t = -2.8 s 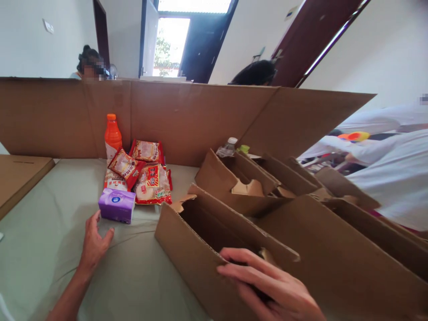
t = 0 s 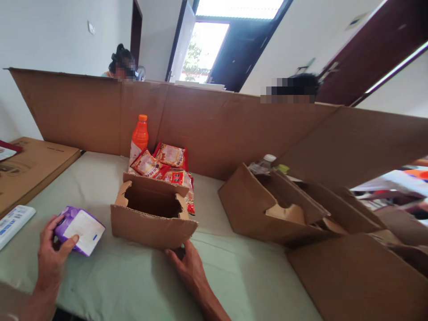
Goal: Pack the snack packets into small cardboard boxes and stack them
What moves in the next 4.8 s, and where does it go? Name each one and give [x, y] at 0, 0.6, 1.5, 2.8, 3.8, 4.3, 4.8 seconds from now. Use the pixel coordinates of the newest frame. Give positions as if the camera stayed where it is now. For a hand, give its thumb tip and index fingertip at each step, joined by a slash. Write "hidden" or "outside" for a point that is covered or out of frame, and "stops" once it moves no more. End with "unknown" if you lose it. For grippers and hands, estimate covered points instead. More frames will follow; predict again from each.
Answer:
purple tissue pack: [80, 230] [113, 261] [172, 271] [161, 167] [130, 201] [138, 199] [135, 199]
small taped cardboard box: [152, 216] [136, 201] [136, 201] [136, 207] [143, 203] [140, 203] [135, 204]
left hand: [74, 232]/[62, 217] [100, 258]/[102, 230] [155, 273]/[150, 262] [124, 202]/[128, 192] [123, 211]/[129, 203] [95, 199]/[85, 185] [109, 207]/[108, 199]
right hand: [168, 248]/[170, 241] [157, 253]/[157, 238] [193, 259]/[176, 249] [160, 182]/[174, 156] [137, 210]/[129, 197] [178, 200]/[175, 198] [165, 223]/[163, 208]

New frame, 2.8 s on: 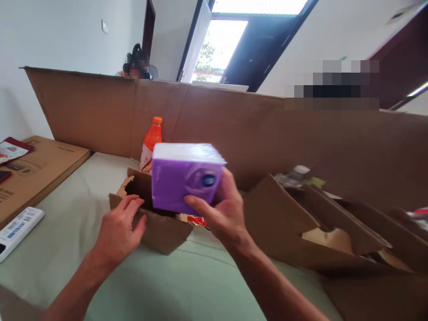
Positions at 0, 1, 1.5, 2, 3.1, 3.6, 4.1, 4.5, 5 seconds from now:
purple tissue pack: [187, 178] [143, 209] [153, 209] [149, 207] [171, 224] stops
small taped cardboard box: [152, 218] [160, 214] [156, 214] [149, 213] [175, 227] stops
left hand: [139, 213]/[145, 202] [138, 222]/[145, 213] [108, 207]/[98, 191] [121, 215]/[119, 204] [139, 243]/[133, 222] [141, 235]/[133, 212] [141, 233]/[134, 209] stops
right hand: [186, 196]/[202, 165] [151, 220]/[141, 204] [202, 215]/[198, 212] [183, 238]/[179, 218] [198, 258]/[195, 245] [194, 258]/[194, 247] stops

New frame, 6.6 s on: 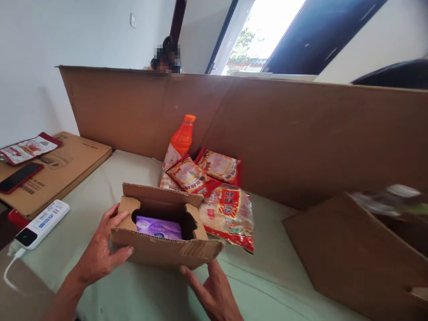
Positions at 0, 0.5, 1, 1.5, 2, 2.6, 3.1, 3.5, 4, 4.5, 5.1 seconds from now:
purple tissue pack: [158, 229] [156, 223] [152, 212] hidden hidden hidden hidden hidden hidden hidden hidden
small taped cardboard box: [163, 233] [159, 223] [158, 222] [159, 227] [153, 220] [78, 150] [88, 142] [86, 136] [94, 133] stops
small open cardboard box: [358, 254] [358, 254] [358, 254] [358, 254] [358, 254] [358, 254] [358, 254] [358, 254] [358, 254] [358, 254] [322, 231]
left hand: [127, 242]/[127, 213] [126, 238]/[129, 213] [129, 228]/[126, 204] [126, 234]/[132, 212] [122, 242]/[126, 210] [71, 159]/[61, 148] [87, 144]/[78, 138] [88, 148]/[68, 138] [116, 194]/[112, 184] [133, 199]/[128, 190] [162, 223]/[158, 210]
right hand: [184, 265]/[190, 243] [184, 245]/[184, 215] [182, 221]/[186, 192] [191, 258]/[184, 216] [184, 236]/[172, 204] [102, 159]/[103, 142] [107, 199]/[105, 192] [105, 197]/[103, 191] [138, 192]/[144, 180] [169, 231]/[165, 224] outside/[427, 226]

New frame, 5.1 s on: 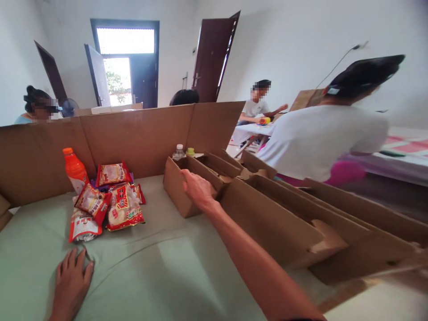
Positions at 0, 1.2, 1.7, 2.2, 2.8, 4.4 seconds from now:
small open cardboard box: [189, 186] [126, 287] hidden hidden [134, 280] [151, 289]
large red and clear rice cracker bag: [124, 207] [124, 207] [125, 211] [120, 217] [128, 210] [92, 278]
left hand: [87, 263]/[83, 253] outside/[59, 271] unknown
right hand: [185, 183]/[179, 172] [145, 276]/[134, 270] [131, 213]/[137, 208] [123, 216]/[130, 222] [137, 216]/[137, 217] [115, 269]/[111, 283]

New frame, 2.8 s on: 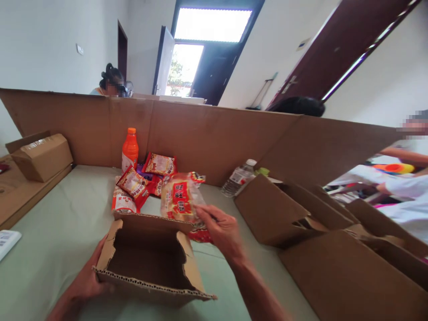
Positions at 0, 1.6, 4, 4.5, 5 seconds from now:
small open cardboard box: [150, 260] [164, 277] [161, 271] [166, 277] [163, 270]
large red and clear rice cracker bag: [182, 200] [148, 245] [142, 252] [140, 250] [145, 253]
left hand: [115, 284]/[111, 233] [115, 299]/[115, 238] [115, 302]/[117, 241] [117, 297]/[118, 244] [108, 296]/[111, 241]
right hand: [197, 210]/[191, 210] [181, 250]/[172, 259] [157, 262]/[159, 274] [165, 253]/[161, 264] [167, 260]/[168, 273]

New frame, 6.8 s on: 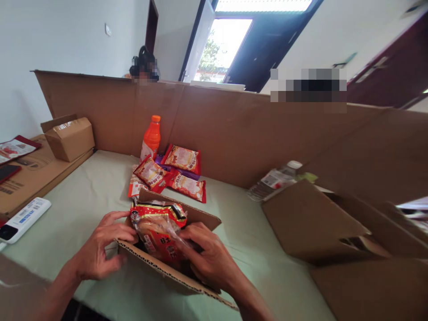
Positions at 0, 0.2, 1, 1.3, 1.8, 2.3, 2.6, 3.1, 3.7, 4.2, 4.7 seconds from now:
small open cardboard box: [174, 250] [173, 251] [171, 255] [170, 256] [174, 252] [174, 251] [173, 254] [171, 254] [171, 255] [171, 256] [168, 258]
left hand: [125, 253]/[137, 244] [126, 252]/[137, 243] [128, 260]/[139, 251] [122, 249]/[136, 241] [126, 243]/[139, 228] [128, 246]/[140, 237] [129, 248]/[142, 239] [130, 247]/[141, 235] [133, 250]/[140, 234] [135, 249]/[139, 231] [134, 248]/[137, 223]

